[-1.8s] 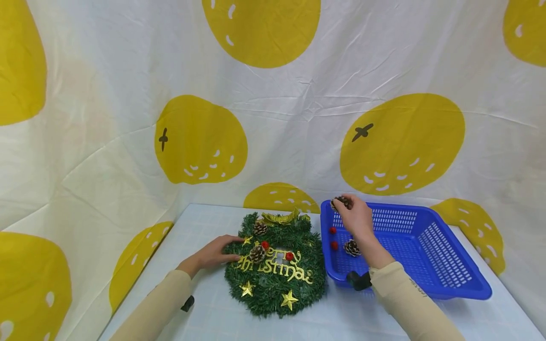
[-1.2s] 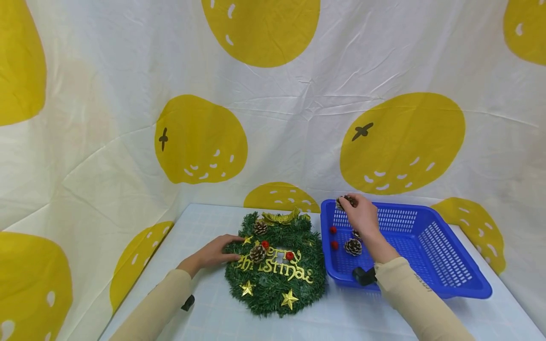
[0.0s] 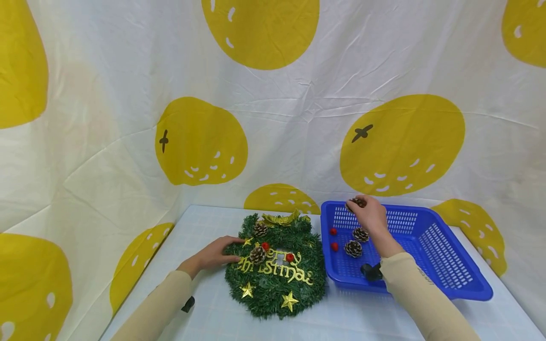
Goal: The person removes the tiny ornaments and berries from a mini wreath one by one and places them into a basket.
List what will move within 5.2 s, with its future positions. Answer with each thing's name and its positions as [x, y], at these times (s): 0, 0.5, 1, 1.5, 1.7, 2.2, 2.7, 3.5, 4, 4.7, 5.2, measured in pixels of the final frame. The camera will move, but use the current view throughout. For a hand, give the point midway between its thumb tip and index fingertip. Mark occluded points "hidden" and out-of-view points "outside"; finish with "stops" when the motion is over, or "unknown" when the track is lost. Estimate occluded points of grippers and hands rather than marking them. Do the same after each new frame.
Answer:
brown pine cone: [358, 203] [362, 208] [365, 211] [366, 216] [366, 218] [361, 226] [346, 231] stops
right hand: [354, 201] [358, 208] [362, 212] [363, 218] [364, 220] [365, 217] [362, 210] [331, 205] [308, 219] [287, 236] [285, 247]

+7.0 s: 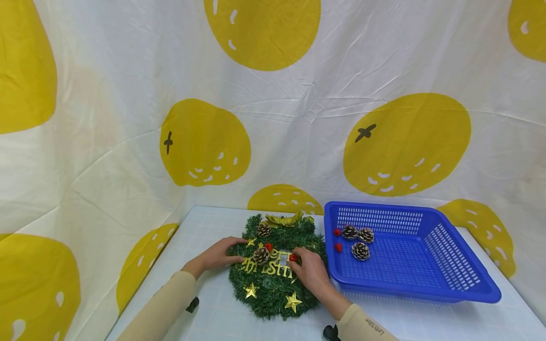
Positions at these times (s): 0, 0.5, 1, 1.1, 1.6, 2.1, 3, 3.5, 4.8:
small red berry: [293, 258] [293, 254] [291, 249] [292, 247] [302, 232] [326, 210] [365, 198] [366, 206] [367, 219]
right hand: [289, 259] [288, 256] [287, 251] [288, 249] [298, 235] [324, 211] [364, 200] [364, 210] [370, 225]

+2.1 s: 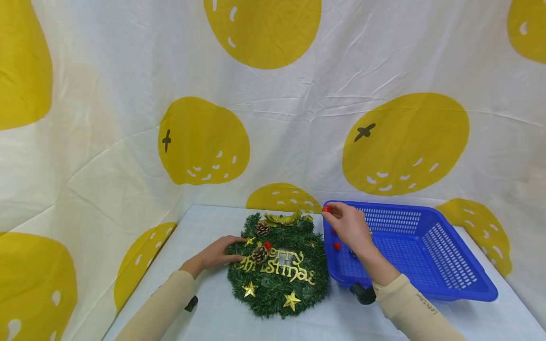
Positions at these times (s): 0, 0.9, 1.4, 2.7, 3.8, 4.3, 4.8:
small red berry: [326, 209] [364, 197] [365, 206] [366, 218] [357, 226] stops
right hand: [324, 210] [363, 199] [363, 210] [369, 224] [357, 210] [335, 217] [309, 231]

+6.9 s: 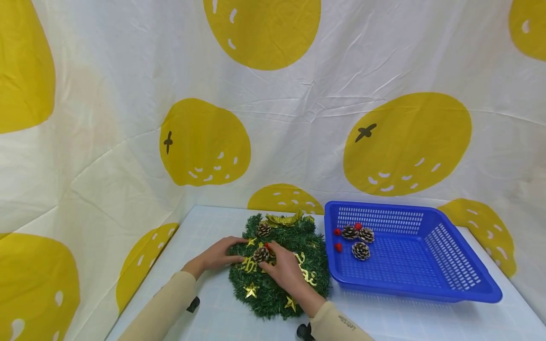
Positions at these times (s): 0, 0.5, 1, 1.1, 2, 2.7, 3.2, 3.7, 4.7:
brown pine cone: [261, 255] [262, 254] [262, 254] [262, 254] [271, 246] [287, 221] [305, 212] [327, 205] [352, 203]
right hand: [262, 257] [260, 256] [259, 257] [259, 257] [268, 247] [285, 220] [303, 211] [325, 203] [352, 200]

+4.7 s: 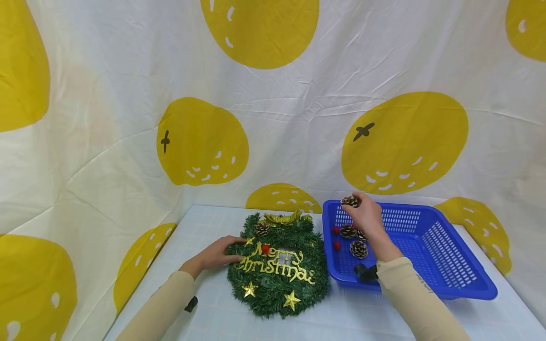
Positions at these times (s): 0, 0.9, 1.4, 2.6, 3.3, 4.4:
brown pine cone: [351, 202] [358, 206] [361, 212] [358, 226] stops
right hand: [350, 199] [358, 205] [363, 213] [352, 199] [312, 200] [270, 226]

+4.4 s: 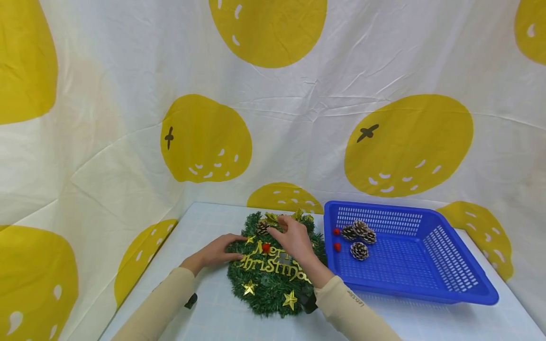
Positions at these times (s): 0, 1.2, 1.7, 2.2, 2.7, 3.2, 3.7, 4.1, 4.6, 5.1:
small red berry: [265, 247] [265, 247] [266, 247] [267, 247] [269, 243] [281, 221] [304, 196] [319, 192] [338, 189] [357, 197]
right hand: [272, 225] [263, 246] [262, 248] [263, 249] [265, 246] [278, 222] [300, 196] [317, 192] [337, 189] [358, 197]

